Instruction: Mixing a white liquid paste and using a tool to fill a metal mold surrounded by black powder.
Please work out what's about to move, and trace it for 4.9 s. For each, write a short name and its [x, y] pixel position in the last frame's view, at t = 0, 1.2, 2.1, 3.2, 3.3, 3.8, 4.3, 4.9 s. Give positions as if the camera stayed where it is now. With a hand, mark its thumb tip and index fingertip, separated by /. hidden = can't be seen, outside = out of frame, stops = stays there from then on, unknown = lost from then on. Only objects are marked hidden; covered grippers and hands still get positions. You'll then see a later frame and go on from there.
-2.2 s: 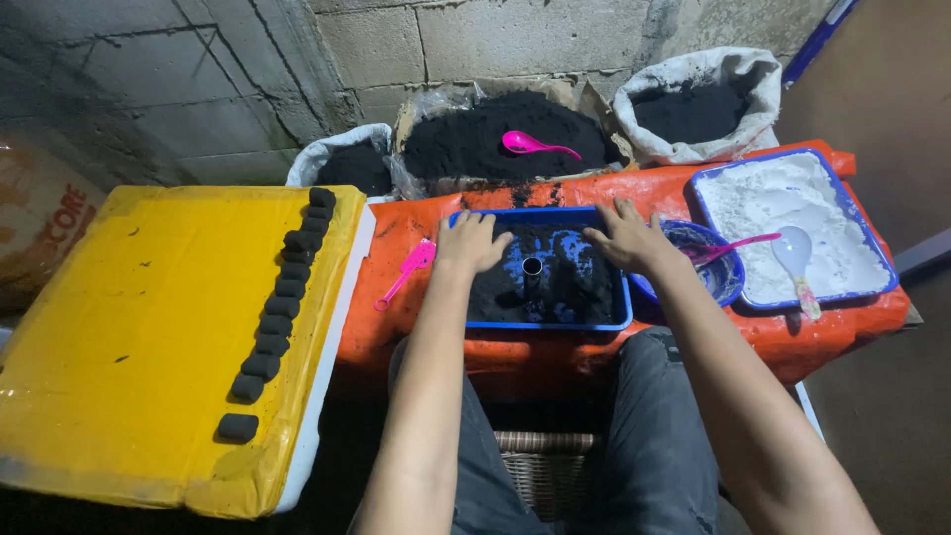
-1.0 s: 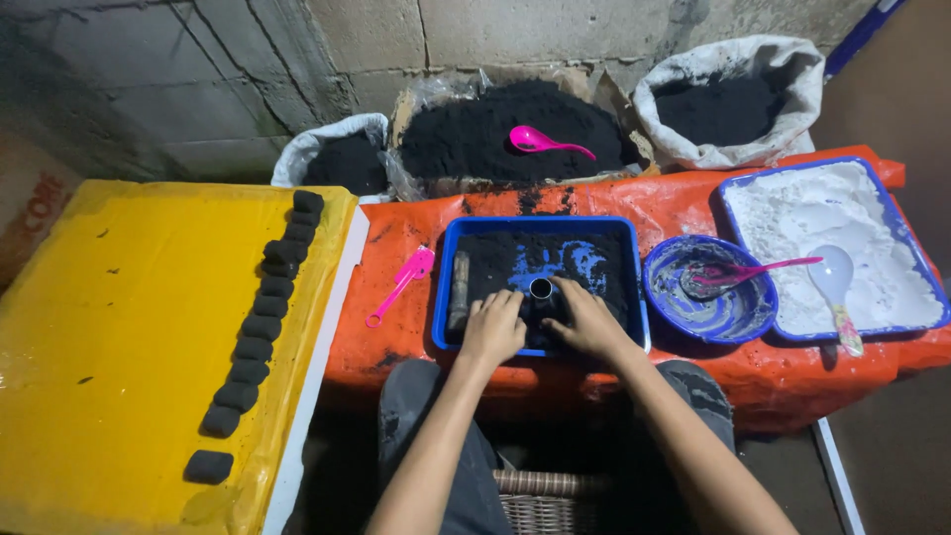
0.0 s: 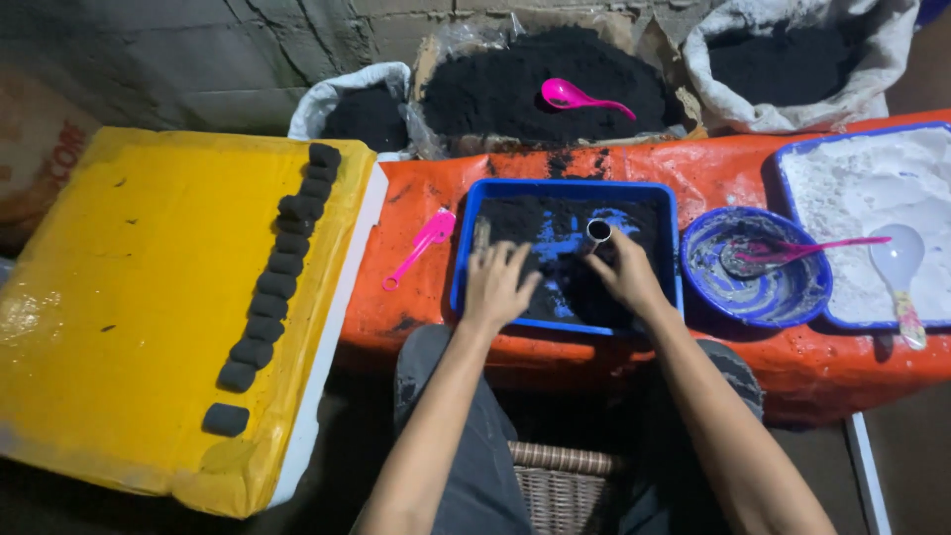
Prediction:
metal tube mold: [596, 241] [542, 249] [546, 250] [546, 255] [545, 254] [549, 252] [552, 251] [516, 225]
left hand: [537, 276]/[528, 246] [557, 256]/[548, 230] [558, 259]/[548, 232] [550, 264]/[543, 236] [550, 262]/[543, 234] [558, 260]/[553, 231] [561, 256]/[554, 230] [527, 228]/[515, 201]
right hand: [584, 258]/[590, 233] [617, 299]/[613, 270] [613, 301]/[605, 287] [632, 286]/[621, 255] [618, 293]/[605, 260] [605, 307]/[594, 301] [608, 256]/[606, 251] [535, 247]/[537, 224]

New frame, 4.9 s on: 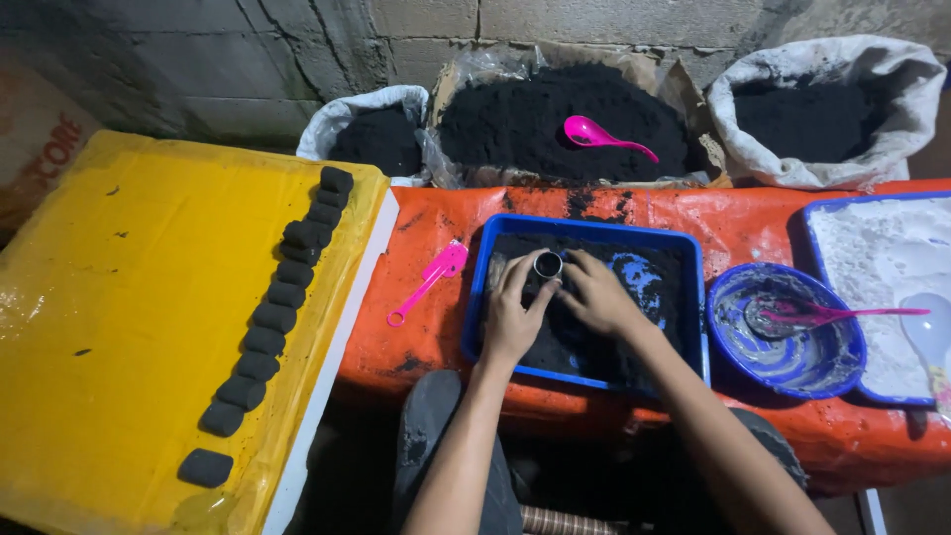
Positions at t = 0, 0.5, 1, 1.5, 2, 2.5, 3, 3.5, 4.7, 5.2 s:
metal tube mold: [542, 273] [527, 267] [523, 264] [528, 261] [571, 276] [539, 262] [534, 261] [541, 267] [589, 267] [588, 279]
left hand: [558, 281]/[547, 251] [542, 272]/[528, 242] [541, 268]/[525, 239] [543, 266]/[528, 237] [584, 282]/[576, 252] [557, 266]/[541, 238] [552, 265]/[537, 236] [559, 272]/[544, 243] [603, 278]/[595, 248] [593, 296]/[580, 266]
right hand: [557, 294]/[560, 268] [525, 363]/[513, 326] [521, 337]/[529, 339] [550, 344]/[537, 311] [575, 321]/[585, 282] [606, 271]/[629, 256] [570, 305]/[565, 286] [602, 379]/[618, 369] [628, 321]/[628, 306] [613, 307]/[625, 273]

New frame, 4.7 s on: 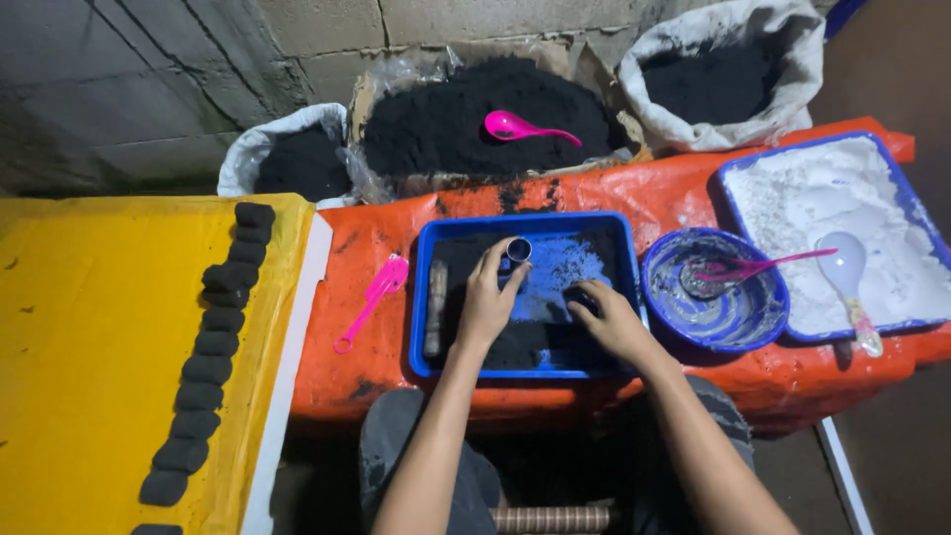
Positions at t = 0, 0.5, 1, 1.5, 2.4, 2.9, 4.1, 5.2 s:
round blue bowl: [715, 290] [715, 290] [715, 290] [715, 290] [718, 274] [664, 290] [652, 301] [650, 297]
paste-smeared pink spoon: [752, 267] [752, 267] [752, 267] [752, 267] [779, 269] [714, 272] [704, 278] [704, 278]
white rice paddle spoon: [847, 282] [847, 282] [847, 282] [847, 282] [847, 282] [847, 282] [877, 264] [835, 286]
left hand: [529, 268]/[517, 240] [528, 285]/[512, 257] [501, 300]/[490, 276] [664, 347]/[656, 343] [675, 307]/[670, 311] [623, 314]/[614, 323] [613, 331]/[607, 332] [615, 330]/[610, 329]
right hand: [564, 305]/[563, 289] [547, 294]/[554, 258] [574, 285]/[582, 280] [795, 266]/[788, 225] [832, 281]/[835, 298] [773, 286]/[772, 292] [914, 290]/outside [844, 285]/[841, 287]

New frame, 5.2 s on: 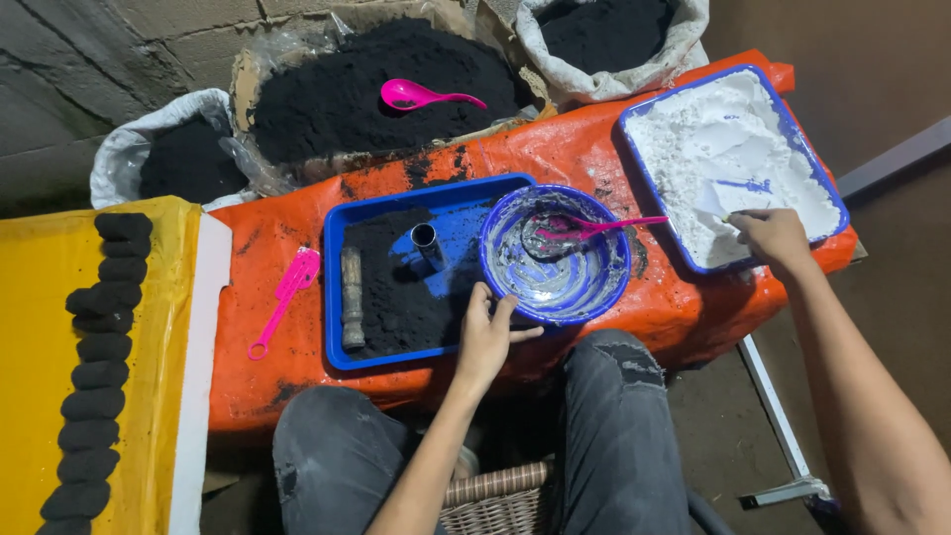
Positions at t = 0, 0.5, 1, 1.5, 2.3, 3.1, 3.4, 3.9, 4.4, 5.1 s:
white rice paddle spoon: [728, 220] [760, 198] [714, 202] [571, 263] [718, 180] [728, 172] [698, 198] [695, 204] [734, 236] [702, 233]
right hand: [733, 217]/[732, 220] [788, 221]/[783, 222] [758, 219]/[750, 216] [643, 292]/[614, 265] [758, 210]/[753, 205] [766, 216]/[762, 211] [724, 241]/[724, 226] [726, 251]/[720, 244] [784, 290]/[775, 288] [742, 273]/[735, 271]

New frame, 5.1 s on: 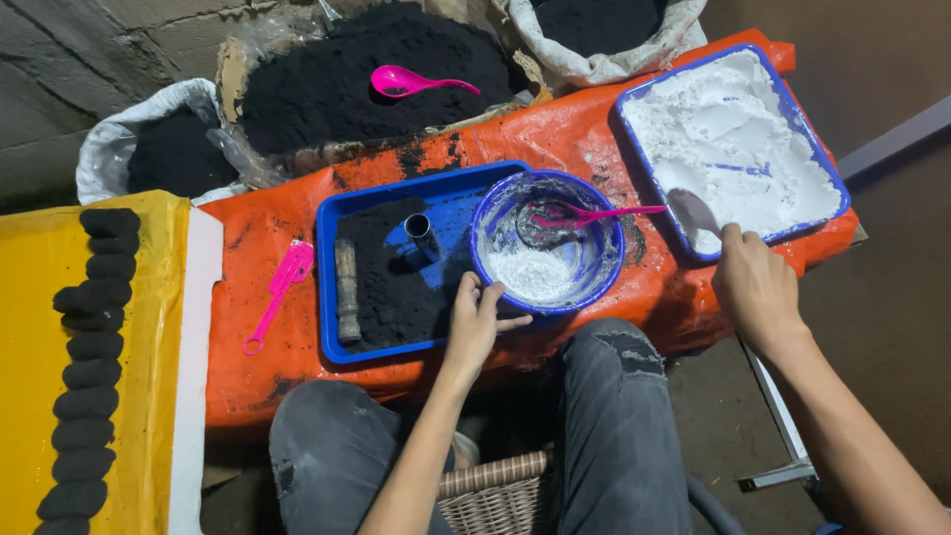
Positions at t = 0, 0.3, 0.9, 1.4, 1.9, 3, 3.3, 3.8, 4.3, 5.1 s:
round blue bowl: [547, 242] [548, 242] [552, 233] [594, 204] stops
white rice paddle spoon: [700, 217] [706, 188] [678, 172] [691, 168] [752, 193] [750, 158] [639, 211] [614, 231] [788, 203] [796, 215]
left hand: [499, 282]/[496, 291] [500, 282]/[497, 291] [510, 279]/[504, 278] [564, 251]/[554, 250] [564, 246]/[549, 253] [555, 244]/[544, 253] stops
right hand: [741, 257]/[734, 256] [744, 226]/[737, 222] [702, 213]/[701, 209] [722, 214]/[721, 200] [771, 226]/[768, 229] [793, 197]/[782, 192] [685, 234]/[680, 232] [672, 257]/[651, 236] [828, 223]/[834, 232] [850, 234]/[831, 237]

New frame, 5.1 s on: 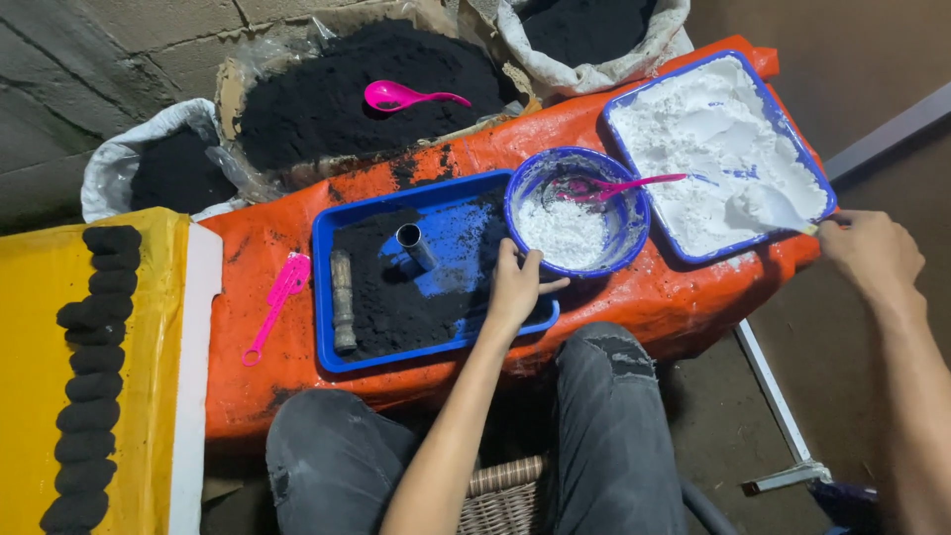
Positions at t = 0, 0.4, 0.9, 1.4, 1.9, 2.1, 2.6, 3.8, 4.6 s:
white rice paddle spoon: [779, 215] [774, 212] [716, 174] [751, 157] [739, 208] [748, 188] [631, 203] [681, 184] [761, 200]
right hand: [831, 233]/[814, 236] [832, 238]/[812, 236] [765, 203]/[760, 199] [791, 193]/[799, 188] [771, 225]/[771, 223] [781, 215]/[777, 216] [696, 236]/[678, 216] [735, 224]/[725, 208] [785, 232]/[785, 232]

